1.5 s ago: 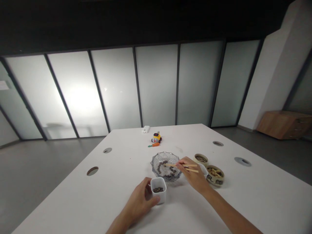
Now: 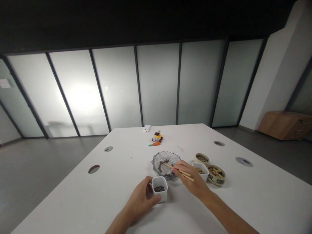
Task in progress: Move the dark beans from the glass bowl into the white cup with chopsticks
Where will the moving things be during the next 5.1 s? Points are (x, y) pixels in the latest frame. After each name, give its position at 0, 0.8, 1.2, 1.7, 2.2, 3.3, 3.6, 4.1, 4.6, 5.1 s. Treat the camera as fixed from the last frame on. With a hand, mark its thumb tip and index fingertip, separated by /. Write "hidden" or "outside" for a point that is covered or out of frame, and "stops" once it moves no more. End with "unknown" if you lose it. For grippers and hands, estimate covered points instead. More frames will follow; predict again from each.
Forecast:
wooden chopsticks: (179, 171) (188, 163) (183, 167) (184, 167) (184, 170) (180, 170) (180, 170) (182, 169) (182, 169) (189, 163)
right hand: (173, 169)/(173, 175) (183, 157)/(183, 165) (178, 166)/(177, 170) (179, 165)/(177, 168) (178, 167)/(176, 171) (175, 169)/(174, 173) (175, 169)/(174, 173) (177, 166)/(176, 171) (177, 166)/(176, 171) (183, 159)/(181, 162)

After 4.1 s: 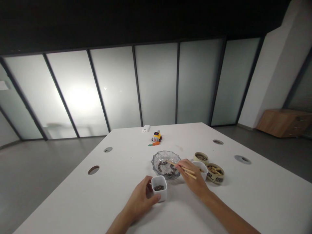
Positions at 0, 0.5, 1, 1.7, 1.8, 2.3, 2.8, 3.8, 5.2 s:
wooden chopsticks: (182, 168) (182, 168) (188, 162) (181, 167) stops
right hand: (177, 165)/(176, 170) (177, 165)/(175, 170) (182, 158)/(180, 161) (176, 164)/(176, 169) (176, 165)/(176, 169) (175, 164)/(175, 169) (175, 166)/(173, 170) (174, 167)/(172, 172) (173, 163)/(174, 171)

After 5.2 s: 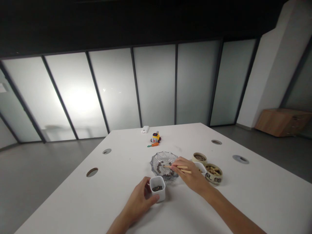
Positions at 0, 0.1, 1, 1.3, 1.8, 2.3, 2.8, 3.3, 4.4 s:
wooden chopsticks: (177, 168) (178, 168) (176, 171) (181, 164) (185, 162) (181, 166) (179, 165) (180, 167) (182, 164)
right hand: (171, 164)/(172, 172) (171, 164)/(173, 173) (170, 169)/(170, 177) (175, 160)/(175, 166) (178, 157)/(179, 166) (175, 161)/(176, 170) (175, 162)/(175, 170) (174, 164)/(175, 171) (175, 159)/(177, 168)

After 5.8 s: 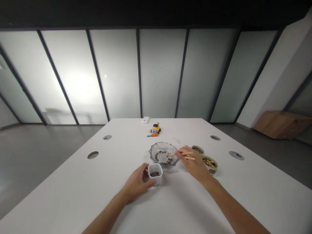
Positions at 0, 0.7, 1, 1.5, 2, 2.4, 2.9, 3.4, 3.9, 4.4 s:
wooden chopsticks: (182, 155) (182, 166) (183, 167) (182, 167) (182, 164) (182, 165) (179, 167) stops
right hand: (174, 150)/(174, 156) (177, 163)/(176, 168) (178, 163)/(176, 168) (176, 164)/(176, 169) (177, 160)/(177, 166) (177, 162)/(175, 166) (173, 163)/(170, 165) (172, 162)/(169, 165) (175, 160)/(172, 164) (172, 161)/(169, 162)

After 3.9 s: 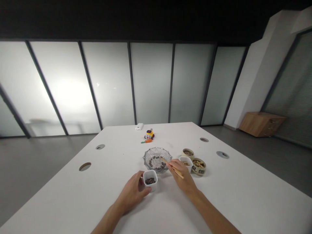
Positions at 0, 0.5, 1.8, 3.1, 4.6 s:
wooden chopsticks: (173, 168) (171, 169) (173, 168) (167, 161) (173, 155)
right hand: (168, 164)/(166, 168) (166, 166)/(163, 166) (167, 164)/(165, 167) (161, 158)/(161, 163) (166, 152)/(167, 158)

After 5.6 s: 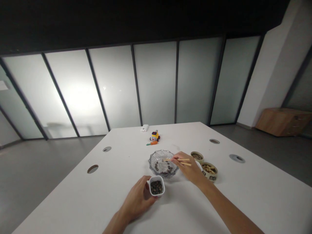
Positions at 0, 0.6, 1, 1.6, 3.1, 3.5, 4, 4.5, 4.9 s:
wooden chopsticks: (178, 161) (175, 164) (175, 165) (175, 165) (179, 159) (178, 162) (182, 176) (177, 189) (179, 189)
dark bean: hidden hidden hidden hidden hidden (166, 209) (166, 209) (172, 212) (176, 213)
right hand: (172, 158)/(172, 163) (170, 163)/(170, 166) (170, 163)/(169, 167) (170, 162)/(171, 168) (174, 155)/(173, 160) (171, 157)/(172, 166) (171, 174)/(176, 180) (170, 190)/(175, 197) (170, 187)/(175, 195)

